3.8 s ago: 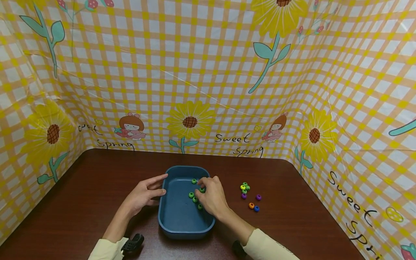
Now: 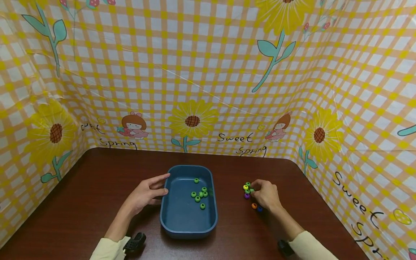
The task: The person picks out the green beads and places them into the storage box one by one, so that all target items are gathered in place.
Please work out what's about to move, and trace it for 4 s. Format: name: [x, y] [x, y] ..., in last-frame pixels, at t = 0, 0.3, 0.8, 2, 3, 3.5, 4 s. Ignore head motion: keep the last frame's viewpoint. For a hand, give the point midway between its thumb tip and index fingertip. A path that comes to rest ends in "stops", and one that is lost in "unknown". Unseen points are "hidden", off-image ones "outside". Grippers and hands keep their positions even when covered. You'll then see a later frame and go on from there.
green bead: [252, 190] [252, 191] [251, 187] [230, 181] [205, 186] [203, 191] [203, 193]
right hand: [261, 188] [261, 190] [261, 186] [239, 180] [215, 186] [213, 190] [212, 193]

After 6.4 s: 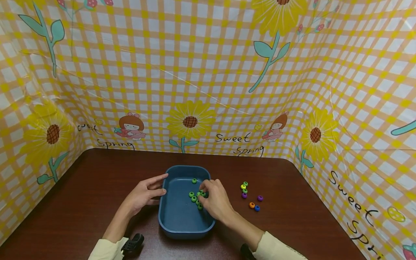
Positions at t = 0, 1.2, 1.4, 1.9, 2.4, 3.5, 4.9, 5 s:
green bead: [245, 191] hidden hidden hidden [245, 191] [248, 195] [234, 185] [231, 184]
right hand: [210, 192] [236, 183] [242, 183] [251, 187] [252, 191] [256, 194] [243, 183] [240, 182]

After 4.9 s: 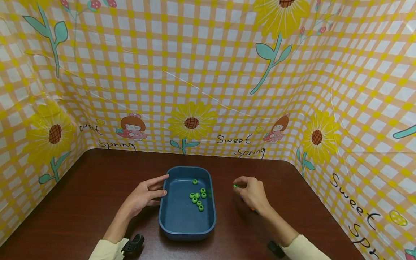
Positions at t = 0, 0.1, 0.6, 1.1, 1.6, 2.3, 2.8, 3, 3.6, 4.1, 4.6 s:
green bead: [235, 186] [232, 186] [217, 185] [207, 190] [204, 194] [205, 195] [204, 196] [204, 197] stops
right hand: [244, 185] [241, 184] [226, 185] [215, 189] [214, 193] [213, 195] [213, 195] [213, 195] [213, 193] [221, 185] [236, 177]

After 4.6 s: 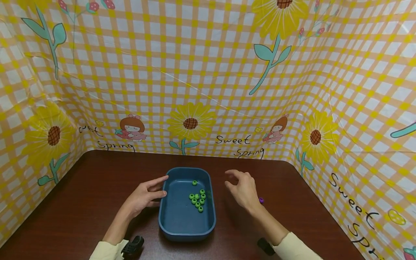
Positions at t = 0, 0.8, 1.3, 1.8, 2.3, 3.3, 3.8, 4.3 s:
green bead: [246, 186] [246, 186] [246, 186] [246, 187] [248, 189] [244, 183] [232, 178] [217, 179]
right hand: [236, 177] [254, 178] [255, 184] [256, 186] [257, 188] [254, 182] [241, 177] [226, 178]

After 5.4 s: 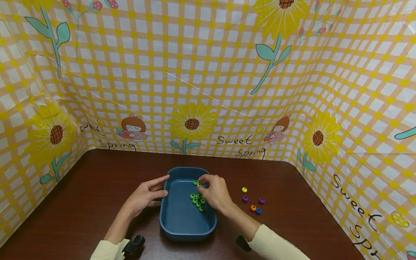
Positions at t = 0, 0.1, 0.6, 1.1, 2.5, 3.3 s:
right hand: [209, 183] [208, 184] [207, 187] [206, 188] [207, 187] [218, 181]

